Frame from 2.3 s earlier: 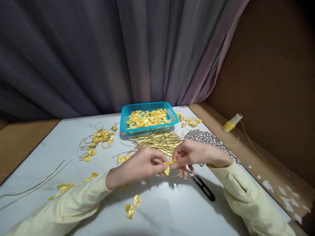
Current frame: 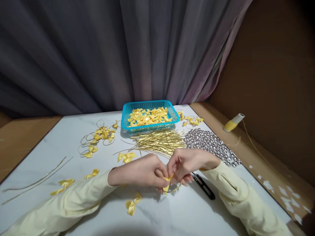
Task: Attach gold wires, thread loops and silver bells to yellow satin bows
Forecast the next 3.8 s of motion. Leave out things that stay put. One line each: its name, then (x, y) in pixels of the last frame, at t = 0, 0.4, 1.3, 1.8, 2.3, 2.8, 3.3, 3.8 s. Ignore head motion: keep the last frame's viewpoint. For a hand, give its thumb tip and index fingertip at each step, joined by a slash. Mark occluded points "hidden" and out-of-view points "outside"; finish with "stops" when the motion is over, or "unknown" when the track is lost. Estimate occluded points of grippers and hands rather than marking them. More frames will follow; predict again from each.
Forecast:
yellow satin bow with gold loop: (167, 184) (167, 189) (168, 180) (164, 185) (165, 183) (164, 172) (169, 171) (171, 171)
left hand: (167, 185)/(166, 191) (171, 188)/(169, 197) (174, 180)/(169, 189) (170, 182)/(165, 190) (169, 184)/(163, 191) (167, 170)/(164, 183) (168, 171)/(167, 186) (170, 171)/(167, 185)
right hand: (174, 185)/(173, 184) (177, 187)/(172, 188) (176, 177)/(173, 177) (168, 184)/(170, 185) (170, 179)/(170, 171) (171, 165)/(171, 173) (168, 183)/(163, 191) (172, 180)/(172, 185)

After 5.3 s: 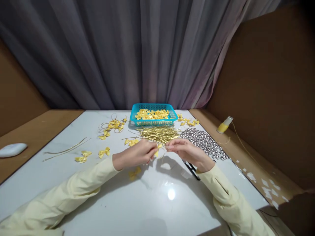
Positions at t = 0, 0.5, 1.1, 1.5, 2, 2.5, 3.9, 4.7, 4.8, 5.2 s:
yellow satin bow with gold loop: (157, 151) (158, 158) (157, 166) (157, 167) (157, 169) (156, 169) (162, 166) (164, 155) (164, 155) (167, 154)
thin yellow sewing thread: hidden hidden hidden hidden (174, 179) (178, 176) (180, 173) (180, 176) stops
left hand: (158, 150)/(154, 159) (157, 158)/(151, 165) (153, 164)/(150, 172) (153, 165)/(149, 172) (152, 166)/(149, 174) (152, 167)/(148, 174) (162, 165)/(158, 172) (164, 154)/(163, 161) (165, 155)/(163, 162) (168, 154)/(165, 162)
right hand: (169, 149)/(170, 148) (165, 141)/(166, 140) (175, 163)/(175, 159) (168, 180)/(170, 179) (167, 170)/(168, 174) (165, 170)/(166, 176) (166, 160)/(169, 166) (168, 160)/(173, 168) stops

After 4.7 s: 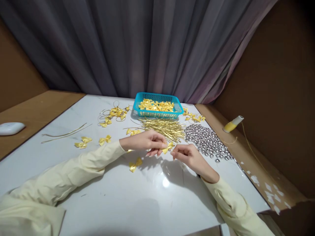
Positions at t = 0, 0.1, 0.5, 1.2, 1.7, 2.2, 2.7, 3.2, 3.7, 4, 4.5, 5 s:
yellow satin bow with gold loop: (168, 147) (168, 148) (171, 147) (158, 123) (147, 115) (145, 115) (149, 117) (163, 132) (171, 141) stops
thin yellow sewing thread: (183, 170) (183, 171) (183, 171) hidden hidden hidden hidden hidden (177, 164) stops
left hand: (169, 147)/(166, 154) (169, 148)/(167, 155) (172, 147)/(168, 155) (158, 123)/(159, 128) (148, 115)/(149, 118) (146, 115)/(146, 117) (151, 117)/(150, 122) (165, 131)/(164, 137) (169, 139)/(168, 147) (169, 140)/(167, 148) (169, 140)/(165, 147) (169, 140)/(168, 147)
right hand: (171, 153)/(175, 161) (171, 153)/(175, 162) (171, 154)/(174, 162) (172, 151)/(166, 146) (176, 165)/(161, 164) (164, 162)/(158, 162) (162, 173)/(156, 169) (183, 144)/(173, 143) (178, 147)/(172, 156) (179, 147)/(174, 157) (179, 151)/(176, 161) (180, 151)/(178, 163)

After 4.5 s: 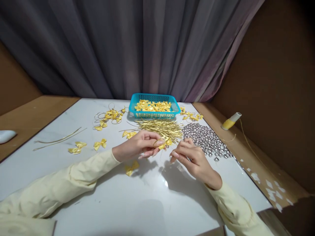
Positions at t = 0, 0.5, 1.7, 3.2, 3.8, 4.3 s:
yellow satin bow with gold loop: (165, 144) (166, 144) (167, 152) (167, 154) (166, 157) (166, 161)
thin yellow sewing thread: (172, 166) (172, 167) (172, 173) (173, 175) (173, 176) (176, 176)
left hand: (164, 142)/(159, 151) (164, 143)/(163, 150) (166, 149)/(163, 156) (165, 152)/(165, 160) (165, 155)/(165, 162) (165, 159)/(163, 164)
right hand: (174, 154)/(172, 164) (175, 154)/(174, 166) (175, 156)/(177, 170) (175, 159)/(180, 172) (176, 160)/(182, 174) (179, 163)/(192, 174)

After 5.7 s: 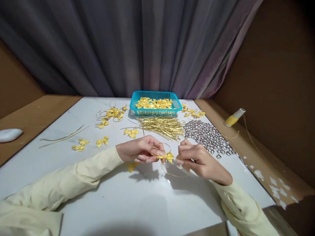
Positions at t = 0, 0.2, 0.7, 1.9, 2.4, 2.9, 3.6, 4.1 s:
yellow satin bow with gold loop: (166, 157) (166, 157) (166, 157) (166, 158) (165, 158) (166, 163) (166, 174) (165, 175)
thin yellow sewing thread: (176, 176) (176, 176) (176, 177) (174, 175) (174, 176) (175, 178) (173, 188) (172, 190)
left hand: (164, 155)/(163, 162) (164, 155)/(162, 161) (164, 155)/(163, 163) (163, 156)/(161, 162) (164, 156)/(162, 161) (165, 159)/(162, 166) (165, 169)/(161, 176) (164, 169)/(161, 176)
right hand: (176, 160)/(188, 172) (177, 160)/(187, 172) (176, 160)/(187, 172) (176, 162)/(189, 175) (177, 162)/(189, 176) (176, 166)/(191, 176) (177, 174)/(194, 180) (176, 177)/(191, 185)

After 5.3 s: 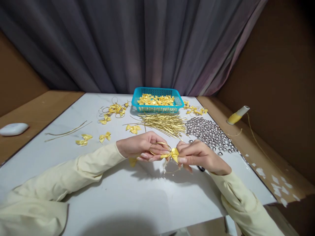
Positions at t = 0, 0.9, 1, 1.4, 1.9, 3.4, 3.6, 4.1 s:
thin yellow sewing thread: (172, 172) (172, 172) (172, 172) (172, 173) (166, 171) stops
left hand: (169, 152)/(168, 159) (170, 151)/(168, 157) (170, 150)/(168, 157) (169, 151)/(168, 158) (163, 151)/(161, 153) (163, 153)/(161, 156) (164, 153)/(162, 156) (164, 153)/(162, 158)
right hand: (178, 159)/(184, 173) (178, 159)/(188, 174) (178, 160)/(189, 174) (178, 159)/(190, 173) (172, 156)/(176, 163) (175, 155)/(171, 159) (175, 154)/(171, 159) (178, 155)/(173, 161)

